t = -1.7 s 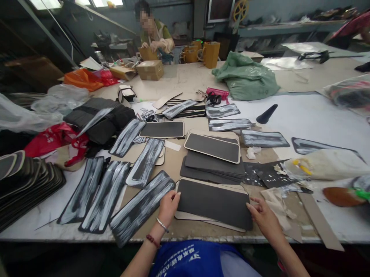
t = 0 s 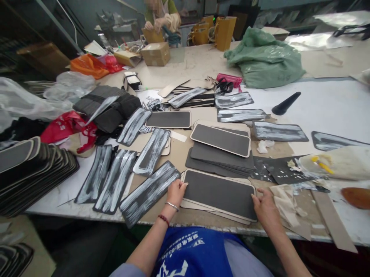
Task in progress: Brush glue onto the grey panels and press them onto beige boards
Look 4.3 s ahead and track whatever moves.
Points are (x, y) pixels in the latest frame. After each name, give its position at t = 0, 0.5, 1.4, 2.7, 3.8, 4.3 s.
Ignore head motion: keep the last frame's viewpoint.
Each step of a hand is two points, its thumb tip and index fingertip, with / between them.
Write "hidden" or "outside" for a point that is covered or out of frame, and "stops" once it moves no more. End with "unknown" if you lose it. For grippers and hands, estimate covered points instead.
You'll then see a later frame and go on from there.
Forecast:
grey panel: (219, 194) (218, 194) (220, 195) (211, 193) (207, 192) (212, 191)
left hand: (186, 184)/(183, 190) (187, 184)/(184, 190) (186, 185)/(184, 186) (182, 187)/(181, 187) (236, 202)/(226, 180) (207, 187)/(198, 173)
right hand: (254, 196)/(257, 191) (256, 196)/(257, 190) (256, 195)/(258, 196) (254, 190)/(250, 194) (226, 195)/(225, 179) (221, 193)/(225, 176)

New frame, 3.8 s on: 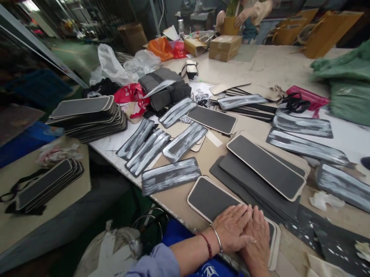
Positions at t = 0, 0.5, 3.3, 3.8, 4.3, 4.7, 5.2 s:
grey panel: (223, 209) (229, 212) hidden (215, 176) (220, 152) (223, 117) (222, 121)
beige board: (223, 211) (223, 211) hidden (215, 176) (220, 152) (222, 117) (222, 121)
left hand: (256, 242)/(252, 211) (224, 205)/(220, 185) unknown
right hand: (243, 226)/(251, 210) (238, 220)/(252, 206) unknown

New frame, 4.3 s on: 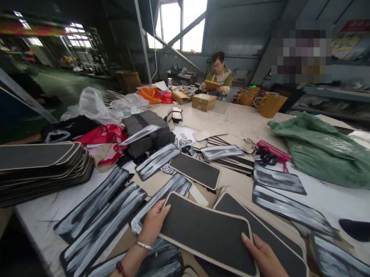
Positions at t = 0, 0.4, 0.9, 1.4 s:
grey panel: (207, 233) (207, 174) (206, 179) (206, 179)
beige board: (207, 233) (207, 174) (206, 179) (206, 179)
left hand: (171, 204)/(173, 200) (183, 165)/(178, 162) (200, 239)/(193, 244) outside
right hand: (242, 228)/(234, 231) (240, 184)/(239, 186) outside (291, 251)/(287, 249)

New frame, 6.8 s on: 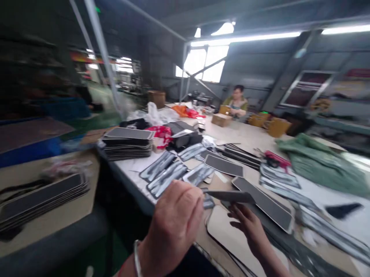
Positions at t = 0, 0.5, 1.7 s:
grey panel: (228, 196) (263, 208) (249, 246)
left hand: (202, 201)/(210, 200) (237, 201)/(236, 198) (218, 219)/(217, 223)
right hand: (233, 204)/(231, 204) (296, 252)/(290, 256) outside

